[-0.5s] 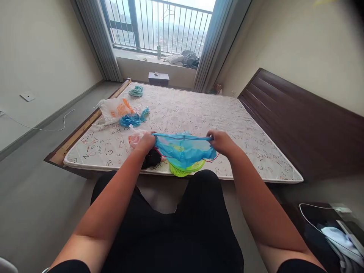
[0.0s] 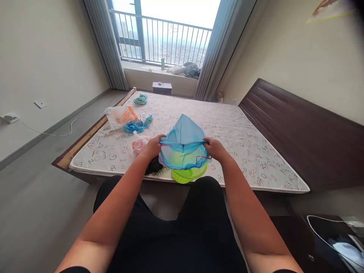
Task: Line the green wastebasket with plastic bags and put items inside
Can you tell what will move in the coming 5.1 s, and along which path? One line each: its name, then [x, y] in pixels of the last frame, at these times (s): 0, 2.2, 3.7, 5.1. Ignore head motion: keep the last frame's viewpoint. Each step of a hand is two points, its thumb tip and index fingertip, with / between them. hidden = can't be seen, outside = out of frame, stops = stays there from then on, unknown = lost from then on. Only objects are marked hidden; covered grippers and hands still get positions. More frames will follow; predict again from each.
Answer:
blue drawstring plastic bag: [183, 144] [188, 156] [184, 161] [181, 162]
left hand: [161, 143]/[166, 137] [166, 142]/[166, 146] [162, 161]/[164, 159] [176, 173]/[177, 173]
right hand: [202, 145]/[199, 145] [212, 150]/[212, 151] [205, 166]/[203, 163] [204, 161]/[202, 168]

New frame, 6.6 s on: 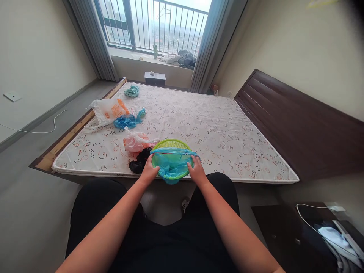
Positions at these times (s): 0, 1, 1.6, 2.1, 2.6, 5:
blue drawstring plastic bag: [172, 165] [173, 179] [173, 180] [176, 175] [178, 165] [179, 166]
green plastic wastebasket: [172, 157] [175, 182] [175, 183] [177, 176] [179, 166] [179, 166]
left hand: [158, 167]/[155, 154] [159, 162]/[157, 168] [156, 160]/[154, 168] [155, 164]/[154, 168] [162, 163]/[160, 160] [161, 165]/[159, 159]
right hand: [188, 163]/[190, 156] [187, 163]/[186, 151] [188, 164]/[184, 153] [192, 160]/[190, 152] [197, 156]/[195, 151] unknown

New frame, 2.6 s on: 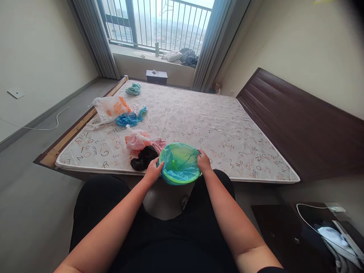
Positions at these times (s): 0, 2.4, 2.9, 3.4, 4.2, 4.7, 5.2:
left hand: [163, 161]/[161, 158] [163, 163]/[160, 157] [163, 164]/[161, 158] [164, 165]/[162, 159] [156, 158]/[157, 158] [160, 159]/[160, 160] [161, 160]/[161, 162]

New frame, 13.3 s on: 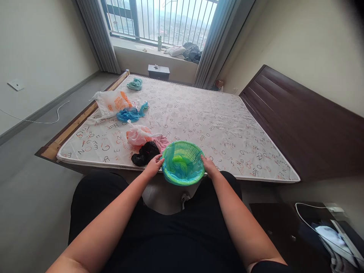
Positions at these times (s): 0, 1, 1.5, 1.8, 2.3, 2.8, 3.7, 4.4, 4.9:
blue drawstring plastic bag: [183, 164] [190, 162] stops
green plastic wastebasket: [183, 163] [187, 161] [187, 161] [188, 161] [191, 161] stops
black plastic bag: [146, 154] [149, 153] [149, 148] [151, 146] [157, 141] [162, 162] [172, 168] [167, 166] [161, 173]
left hand: [166, 159]/[164, 156] [147, 160]/[146, 159] [142, 156]/[138, 152] unknown
right hand: [201, 154]/[198, 156] [206, 153]/[202, 155] [207, 153]/[204, 155] [207, 153]/[204, 155] [209, 152]/[211, 147] [173, 168]/[167, 157] [160, 182]/[156, 178] [160, 178]/[160, 180] [155, 181]/[155, 167]

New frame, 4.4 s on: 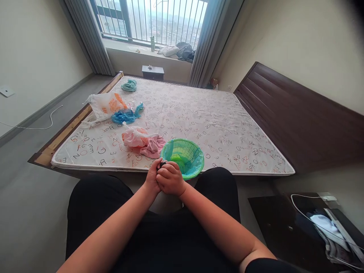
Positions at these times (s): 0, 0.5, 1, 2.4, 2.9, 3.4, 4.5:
black plastic bag: [163, 165] [157, 172] [162, 170] [177, 163] [179, 163] stops
left hand: [163, 157]/[163, 164] [161, 158]/[164, 154] [169, 161]/[170, 160] [171, 165]/[168, 160] [172, 166]/[168, 158] [169, 162]/[167, 157] [166, 158]/[163, 158]
right hand: [157, 177]/[157, 180] [152, 181]/[151, 167] [159, 173]/[155, 168] [177, 166]/[176, 160] unknown

